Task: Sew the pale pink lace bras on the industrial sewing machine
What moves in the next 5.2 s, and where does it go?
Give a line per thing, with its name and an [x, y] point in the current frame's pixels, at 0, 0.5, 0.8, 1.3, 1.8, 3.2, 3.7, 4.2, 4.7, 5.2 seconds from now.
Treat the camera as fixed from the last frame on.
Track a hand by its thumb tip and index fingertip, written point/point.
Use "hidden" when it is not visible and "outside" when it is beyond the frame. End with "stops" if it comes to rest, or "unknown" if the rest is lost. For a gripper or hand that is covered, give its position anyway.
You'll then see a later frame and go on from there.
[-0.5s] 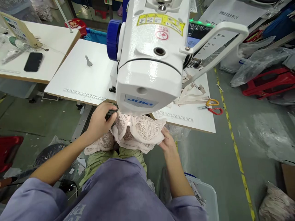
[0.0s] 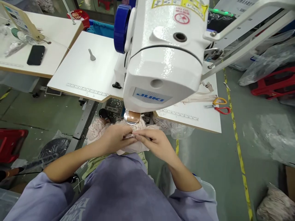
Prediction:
pale pink lace bra: [135, 141] [133, 129] [133, 129] [132, 128] [135, 128] [137, 132] [143, 126] stops
pale pink lace bra: [96, 130] [96, 130] [96, 130] [96, 130] [96, 130] [102, 133] [100, 133] [115, 155] [149, 167] [147, 169]
left hand: [136, 138]/[129, 139] [128, 114]/[123, 115] [125, 109]/[125, 109] [125, 109]/[124, 109] [119, 119]/[115, 107] [94, 132]/[91, 132] [94, 136]/[92, 140] [113, 142]/[112, 136] [139, 145]/[134, 139] [143, 152]/[132, 154]
right hand: [137, 136]/[131, 135] [136, 118]/[143, 126] [135, 115]/[136, 113] [135, 115]/[135, 112] [139, 117]/[144, 121] [136, 133]/[141, 125] [103, 152]/[103, 144] [116, 180]/[130, 174] [161, 189]/[166, 188] [147, 151]/[144, 150]

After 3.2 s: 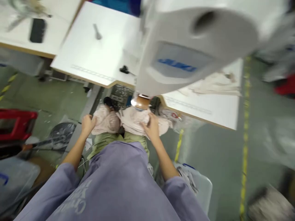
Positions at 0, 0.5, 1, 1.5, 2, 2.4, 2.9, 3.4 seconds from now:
pale pink lace bra: [141, 121] [147, 116] stops
pale pink lace bra: [105, 120] [104, 120] [118, 141] [151, 153] [150, 155] [142, 120] [143, 116] [135, 115]
left hand: [97, 118]/[95, 119] [97, 122]/[96, 126] [116, 128]/[116, 123] [143, 132]/[139, 126] [148, 138]/[136, 140] [134, 98]/[126, 103] [133, 95]/[129, 97] [127, 94]/[124, 96]
right hand: [140, 122]/[146, 114] [105, 138]/[106, 130] [119, 163]/[132, 159] [163, 175]/[167, 174] [152, 138]/[148, 137] [147, 103]/[147, 110] [148, 98]/[146, 103] [138, 129]/[133, 120]

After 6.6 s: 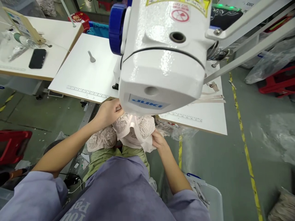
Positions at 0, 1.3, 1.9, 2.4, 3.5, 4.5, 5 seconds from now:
pale pink lace bra: [134, 128] [129, 132] [132, 130] [134, 132] [131, 134] stops
pale pink lace bra: [101, 139] [101, 139] [101, 139] [101, 139] [93, 144] [113, 175] [127, 160]
left hand: [123, 110]/[122, 110] [123, 113]/[123, 115] [118, 116]/[115, 109] [117, 143]/[117, 134] [97, 137]/[95, 136] [113, 148]/[112, 154] [141, 145]/[127, 148]
right hand: [148, 131]/[146, 126] [135, 118]/[138, 122] [139, 119]/[147, 127] [149, 127]/[154, 135] [128, 134]/[135, 124] unknown

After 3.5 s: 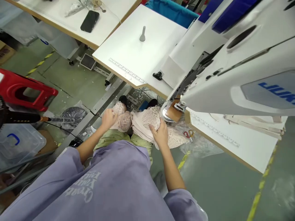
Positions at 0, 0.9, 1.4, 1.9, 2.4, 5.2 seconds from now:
pale pink lace bra: [152, 125] [160, 125] [160, 125] hidden hidden hidden
pale pink lace bra: [120, 118] [155, 153] [208, 145] [238, 111] [215, 112] [207, 111]
left hand: [119, 114]/[115, 113] [137, 130]/[132, 135] [179, 137]/[160, 134] [172, 101]/[167, 102] [169, 99]/[166, 101] [173, 92]/[165, 90]

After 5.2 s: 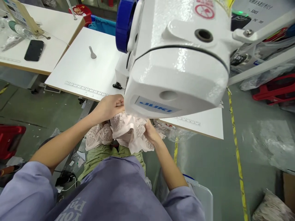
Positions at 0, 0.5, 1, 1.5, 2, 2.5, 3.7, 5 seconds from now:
pale pink lace bra: [131, 130] [135, 131] [144, 142] [129, 146] [129, 150] [133, 153] [133, 132] [138, 139]
left hand: [125, 106]/[116, 107] [124, 108]/[123, 110] [132, 143]/[137, 134] [130, 140]/[128, 142] [136, 143]/[132, 143] [136, 138]/[124, 143] [124, 110]/[125, 108] [111, 137]/[115, 129]
right hand: [146, 123]/[138, 114] [149, 130]/[145, 127] [158, 140]/[156, 138] [127, 153]/[133, 160] [135, 145]/[138, 156] [131, 146]/[134, 143] [137, 117]/[137, 122] [163, 137]/[165, 140]

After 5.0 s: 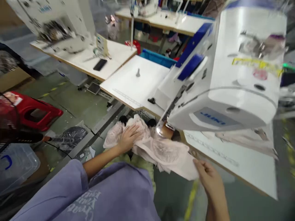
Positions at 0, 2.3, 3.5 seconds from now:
stack of pale pink lace bras: [141, 135] [155, 148] [147, 154]
left hand: [136, 139]/[141, 134] [164, 161]/[163, 148] [115, 146]/[113, 149]
right hand: [192, 159]/[191, 165] [142, 165]/[143, 164] [139, 153]/[148, 146]

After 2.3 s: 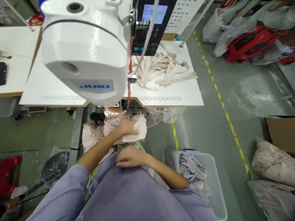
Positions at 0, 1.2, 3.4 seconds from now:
stack of pale pink lace bras: [127, 129] [122, 139] [131, 142]
left hand: [137, 133]/[133, 124] [88, 158]/[90, 160] [101, 138]/[100, 140]
right hand: [115, 157]/[118, 153] [116, 144]/[121, 132] [140, 152]/[137, 145]

